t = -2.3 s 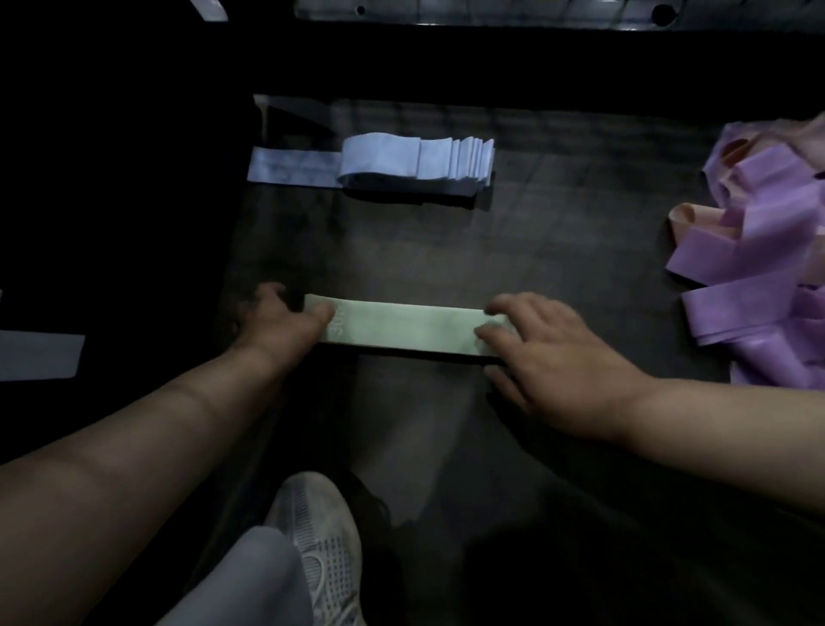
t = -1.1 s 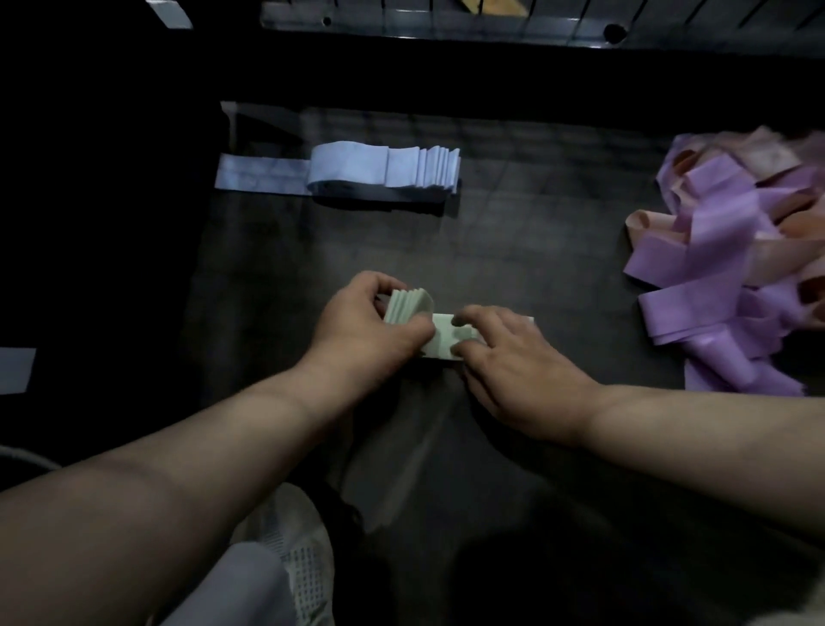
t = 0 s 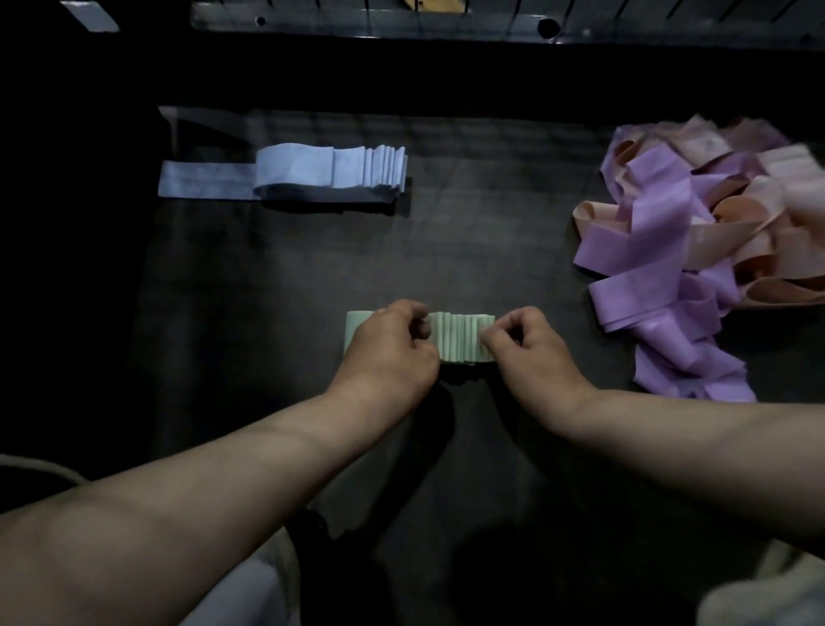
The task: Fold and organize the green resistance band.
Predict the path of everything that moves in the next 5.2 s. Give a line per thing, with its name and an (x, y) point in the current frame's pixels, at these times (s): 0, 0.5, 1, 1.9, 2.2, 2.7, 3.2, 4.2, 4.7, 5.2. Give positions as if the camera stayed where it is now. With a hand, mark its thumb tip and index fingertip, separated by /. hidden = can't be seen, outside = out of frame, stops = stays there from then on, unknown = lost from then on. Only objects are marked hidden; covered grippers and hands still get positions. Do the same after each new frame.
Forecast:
stack of green resistance bands: (436, 337) (419, 333) (422, 343) (419, 345) (421, 331) (415, 325) (371, 301) (310, 244) stops
left hand: (420, 341)/(428, 311) (359, 362)/(356, 293) (362, 358)/(380, 327) (361, 374)/(382, 337) (356, 374)/(368, 341) (371, 360)/(370, 339) (323, 298)/(319, 271) (268, 271)/(276, 219) (261, 266)/(257, 195) (268, 231)/(243, 225)
right hand: (478, 327)/(496, 330) (445, 335)/(497, 322) (446, 350)/(495, 313) (444, 388)/(448, 310) (441, 363)/(450, 294) (440, 346)/(444, 292) (390, 303)/(395, 304) (312, 242)/(344, 241) (308, 235)/(356, 236) (318, 235)/(370, 233)

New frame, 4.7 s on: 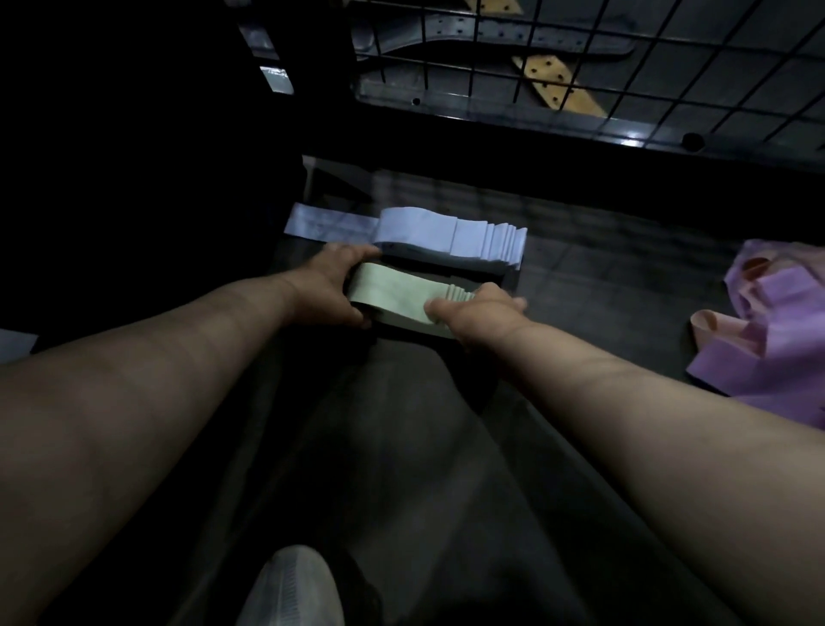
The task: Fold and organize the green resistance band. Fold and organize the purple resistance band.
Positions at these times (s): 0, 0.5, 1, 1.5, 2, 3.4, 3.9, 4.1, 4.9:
stack of green resistance bands: (412, 297) (418, 298) (417, 301) (419, 301) (414, 300) (424, 302) stops
left hand: (370, 318)/(378, 250) (384, 286)/(356, 274) (383, 284)/(361, 283) (395, 279)/(360, 277) (389, 272)/(353, 268) (398, 318)/(404, 256) (400, 289)/(370, 258) (388, 291)/(376, 291) (373, 291)/(347, 272)
right hand: (424, 298)/(462, 303) (433, 300)/(477, 303) (430, 303)/(471, 305) (429, 301)/(478, 298) (425, 291)/(488, 289) (448, 329)/(463, 282) (455, 299)/(494, 298) (456, 300)/(491, 299) (447, 295)/(495, 302)

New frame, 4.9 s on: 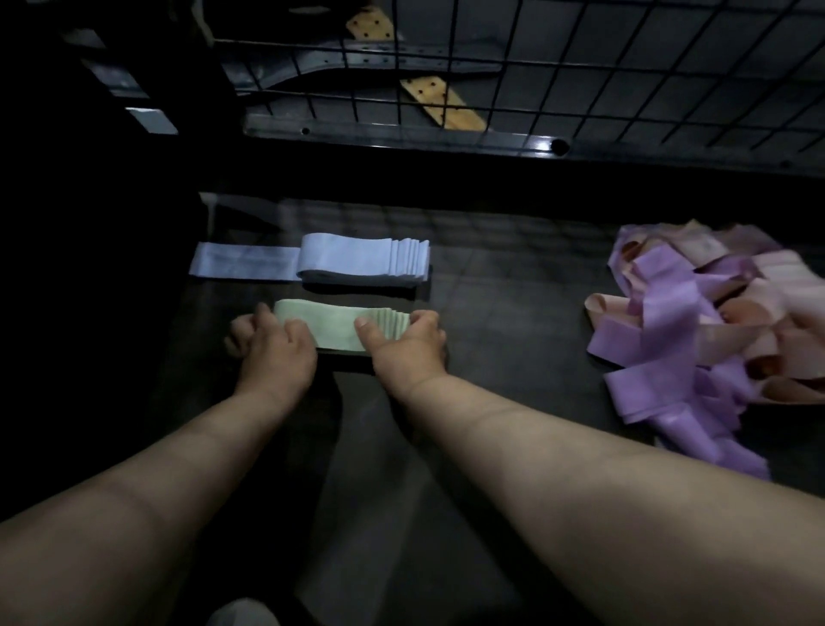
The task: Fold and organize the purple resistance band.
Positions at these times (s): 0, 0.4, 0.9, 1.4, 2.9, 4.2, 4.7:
stack of green resistance bands: (340, 327) (331, 363) stops
purple resistance band: (666, 333) (666, 333) (708, 341) (784, 340) hidden hidden hidden
left hand: (287, 320)/(260, 305) (415, 335)/(392, 286) (642, 448)/(626, 394) (734, 369)/(742, 371) unknown
right hand: (359, 314)/(411, 314) (439, 355)/(452, 339) (670, 406)/(663, 402) (791, 343)/(803, 295) unknown

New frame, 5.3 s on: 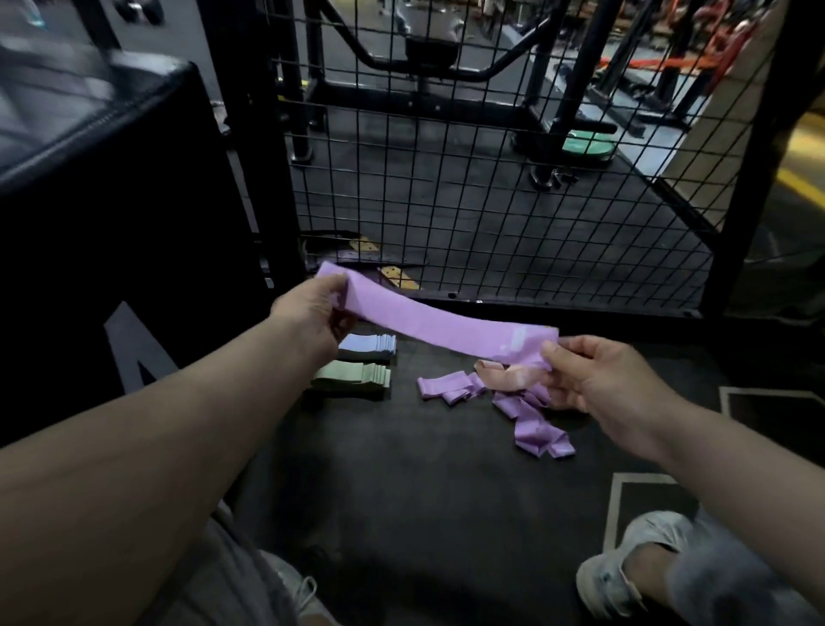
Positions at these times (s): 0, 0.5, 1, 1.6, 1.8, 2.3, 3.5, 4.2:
purple resistance band: (438, 328) (449, 406) (429, 472) (418, 448) (415, 461) stops
purple resistance band: hidden hidden hidden (521, 415) (521, 415) (525, 414) (492, 309) (449, 283)
left hand: (352, 281)/(347, 288) (361, 343)/(353, 346) (363, 451)/(357, 458) (357, 450)/(354, 448) (355, 462)/(352, 457) (372, 436)/(356, 429) (510, 268)/(507, 278) (440, 198)/(456, 195)
right hand: (541, 352)/(538, 358) (544, 427)/(541, 427) (499, 482)/(498, 477) (482, 449)/(481, 448) (479, 457)/(481, 455) (519, 424)/(523, 424) (504, 308)/(510, 285) (428, 378)/(430, 379)

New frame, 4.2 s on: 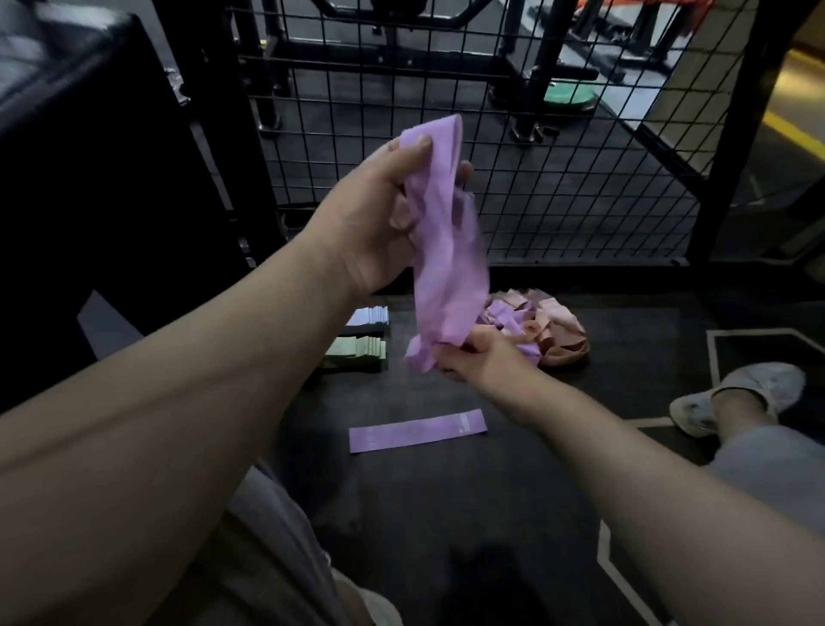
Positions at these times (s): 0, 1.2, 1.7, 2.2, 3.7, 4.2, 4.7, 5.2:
purple resistance band: (445, 245) (516, 286) (491, 279) (572, 232) (464, 358) (490, 341) (448, 381) (431, 410)
left hand: (430, 151)/(447, 148) (515, 271)/(513, 267) (501, 247)/(502, 242) (499, 302)/(504, 297) (488, 310)/(485, 279) (490, 325)/(490, 325) (393, 398)/(387, 396) (367, 427)/(363, 426)
right hand: (429, 346)/(430, 347) (537, 238)/(519, 217) (553, 216)/(523, 223) (675, 166)/(687, 147) (496, 290)/(494, 296) (506, 276)/(503, 293) (509, 360)/(505, 364) (488, 399)/(487, 400)

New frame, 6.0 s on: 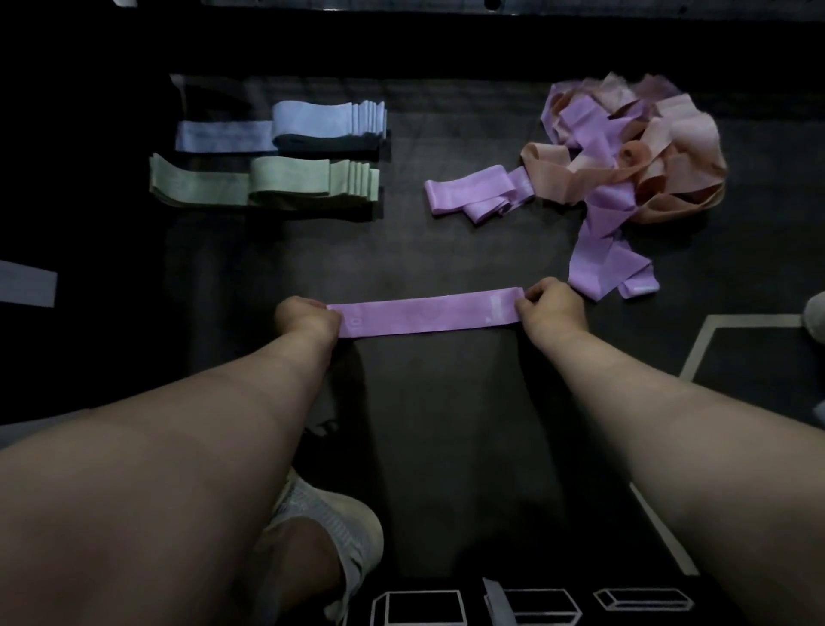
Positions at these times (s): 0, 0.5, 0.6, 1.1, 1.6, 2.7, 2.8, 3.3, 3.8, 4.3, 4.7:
purple resistance band: (607, 265) (607, 265) (607, 265) (607, 265) (607, 265) (698, 186) (734, 153) hidden hidden hidden (505, 126)
left hand: (335, 312)/(328, 306) (331, 311)/(328, 306) (329, 309)/(327, 306) (325, 315)/(316, 316) (323, 301)/(312, 295) (592, 168)/(595, 122) (714, 150)/(730, 47) unknown
right hand: (521, 293)/(526, 295) (520, 295)/(524, 297) (519, 294)/(524, 295) (513, 292)/(521, 298) (504, 298)/(512, 299) (790, 102)/(801, 43) outside unknown

